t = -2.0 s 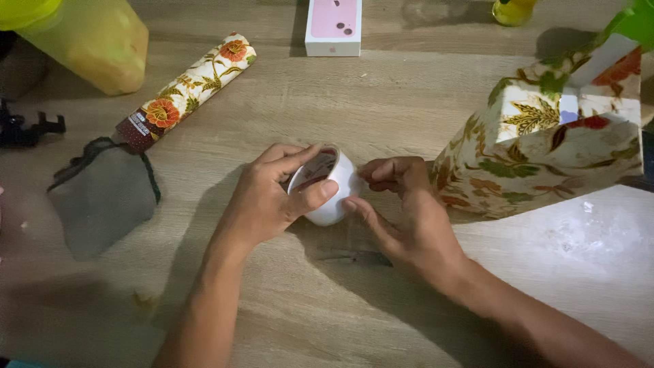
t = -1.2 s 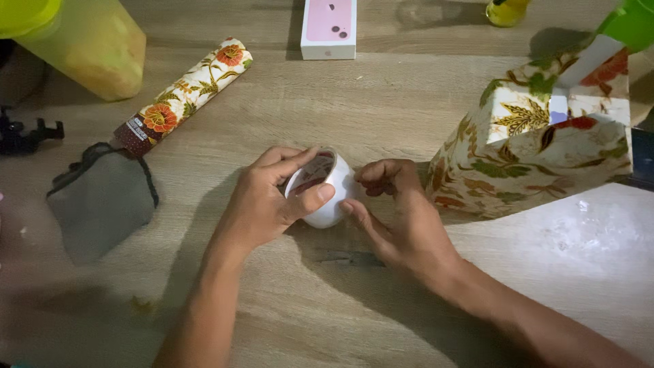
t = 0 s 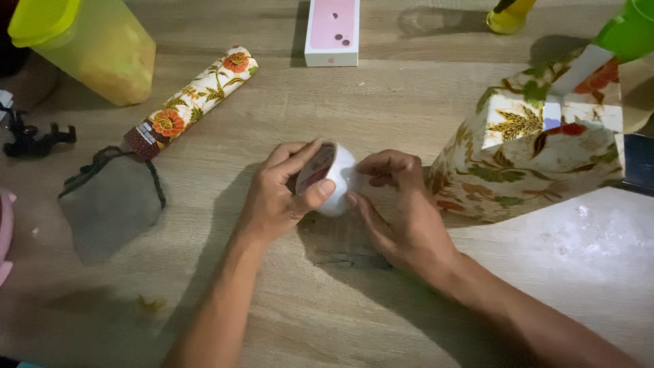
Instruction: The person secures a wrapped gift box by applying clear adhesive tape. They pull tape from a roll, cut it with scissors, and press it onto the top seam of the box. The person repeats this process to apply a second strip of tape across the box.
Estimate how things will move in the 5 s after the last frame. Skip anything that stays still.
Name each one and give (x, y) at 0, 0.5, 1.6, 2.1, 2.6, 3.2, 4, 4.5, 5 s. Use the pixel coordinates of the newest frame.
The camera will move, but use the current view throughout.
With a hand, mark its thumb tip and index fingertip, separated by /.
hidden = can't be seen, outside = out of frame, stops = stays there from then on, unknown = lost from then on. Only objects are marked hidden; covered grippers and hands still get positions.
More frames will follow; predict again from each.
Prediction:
left hand: (329, 188)/(318, 150) (328, 183)/(319, 139) (341, 199)/(316, 143) (356, 215)/(325, 149) (340, 202)/(313, 144) (358, 214)/(325, 150) (343, 203)/(311, 145) (353, 210)/(324, 149) (356, 207)/(327, 150)
right hand: (351, 200)/(371, 162) (356, 197)/(386, 172) (362, 188)/(365, 175) (364, 204)/(377, 187) (365, 190)/(366, 172) (370, 198)/(375, 185) (364, 188)/(365, 169) (364, 197)/(375, 179) (369, 196)/(381, 179)

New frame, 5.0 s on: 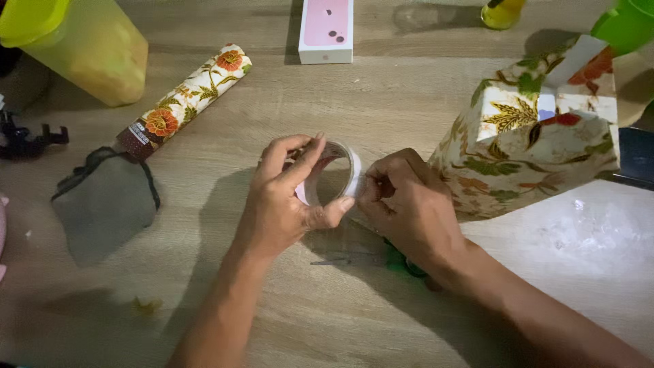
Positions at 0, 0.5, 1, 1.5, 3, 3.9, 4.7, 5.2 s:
roll of clear adhesive tape: (328, 178) (325, 177) (324, 179) (325, 180) (320, 177) (318, 185) stops
left hand: (351, 204)/(322, 146) (337, 196)/(312, 145) (341, 196)/(314, 145) (339, 195)/(316, 151) (325, 185)/(310, 147) (329, 194)/(311, 151) (338, 217)/(315, 159) (326, 205)/(309, 155)
right hand: (364, 192)/(376, 175) (365, 188)/(370, 159) (364, 179)/(373, 169) (368, 184)/(370, 170) (346, 205)/(369, 174) (359, 191)/(364, 178) (359, 207)/(366, 204) (364, 198)/(358, 175)

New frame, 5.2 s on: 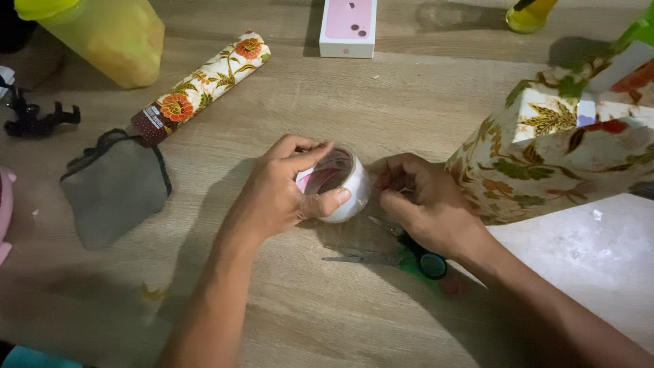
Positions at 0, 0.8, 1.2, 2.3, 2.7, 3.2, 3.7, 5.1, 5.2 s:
left hand: (346, 200)/(328, 149) (351, 199)/(325, 150) (356, 205)/(332, 146) (352, 205)/(324, 146) (353, 207)/(326, 147) (357, 207)/(327, 144) (364, 212)/(333, 149) (354, 184)/(327, 151) (353, 183)/(328, 150)
right hand: (383, 196)/(377, 172) (370, 192)/(377, 178) (376, 199)/(382, 180) (378, 194)/(388, 171) (371, 193)/(373, 175) (371, 188)/(373, 177) (366, 194)/(378, 177) (375, 184)/(376, 170) (373, 183)/(377, 171)

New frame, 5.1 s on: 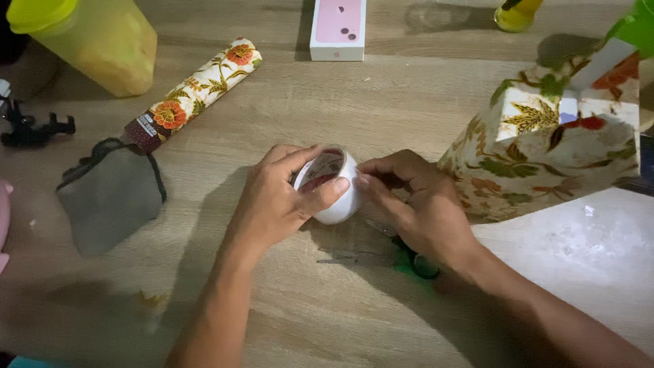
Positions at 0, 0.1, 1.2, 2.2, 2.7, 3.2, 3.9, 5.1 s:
left hand: (346, 186)/(320, 154) (345, 186)/(321, 153) (351, 188)/(328, 158) (335, 164)/(317, 195) (337, 166)/(326, 189) (345, 166)/(321, 190) (338, 162)/(309, 199) (339, 156)/(318, 189)
right hand: (367, 186)/(369, 172) (366, 185)/(370, 172) (367, 188)/(370, 170) (370, 170)/(362, 182) (365, 177)/(363, 186) (367, 176)/(368, 184) (366, 174)/(364, 185) (370, 173)/(369, 178)

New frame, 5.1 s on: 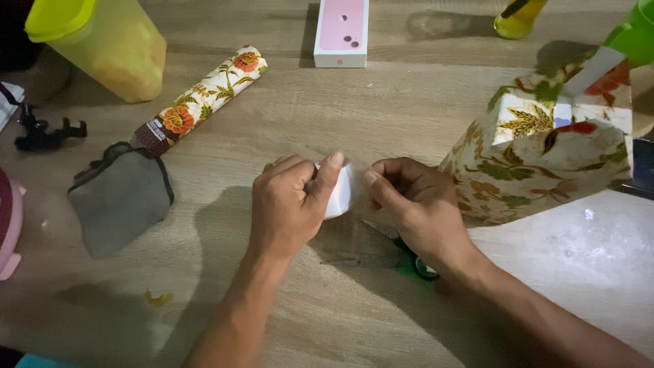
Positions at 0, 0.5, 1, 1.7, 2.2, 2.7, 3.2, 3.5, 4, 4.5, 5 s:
roll of clear adhesive tape: (327, 190) (325, 190) (320, 214) (329, 230) (333, 218) (331, 222) (333, 223) (330, 223) (329, 222) (328, 222) (324, 223)
left hand: (341, 161)/(320, 193) (325, 168)/(323, 186) (321, 202)/(317, 168) (331, 201)/(341, 197) (319, 172)/(337, 182) (323, 183)/(336, 182) (326, 183)/(335, 186) (324, 180)/(334, 182) (327, 180)/(335, 188) (316, 163)/(332, 186) (304, 163)/(331, 188)
right hand: (372, 177)/(370, 182) (365, 178)/(368, 180) (341, 175)/(338, 168) (340, 182)/(335, 173) (330, 266)/(360, 163) (327, 273)/(338, 179) (328, 273)/(344, 181) (329, 271)/(340, 177) (328, 274)/(342, 181) (419, 275)/(402, 228) (442, 280)/(444, 260)

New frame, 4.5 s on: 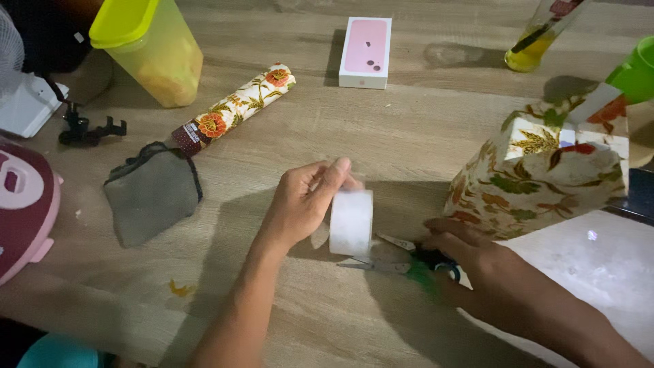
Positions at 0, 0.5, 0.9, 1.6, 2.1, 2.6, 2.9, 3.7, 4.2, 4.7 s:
roll of clear adhesive tape: (349, 222) (345, 223) (342, 227) (338, 232) (337, 235) stops
black and blue handled scissors: (427, 255) (430, 260) (434, 254) (410, 235) (402, 232) (398, 229) (399, 228) (395, 228) (392, 226) (389, 226)
left hand: (344, 166)/(354, 190) (333, 165)/(352, 191) (346, 188)/(354, 195) (351, 196)/(358, 198) (353, 197)/(359, 200) stops
right hand: (430, 279)/(416, 234) (451, 286)/(453, 268) (446, 275)/(451, 260) (423, 264)/(438, 253) (419, 260)/(437, 245) (409, 258)/(434, 245) (415, 259)/(434, 244) (408, 253)/(436, 246) (408, 252)/(433, 246) (403, 251)/(430, 239)

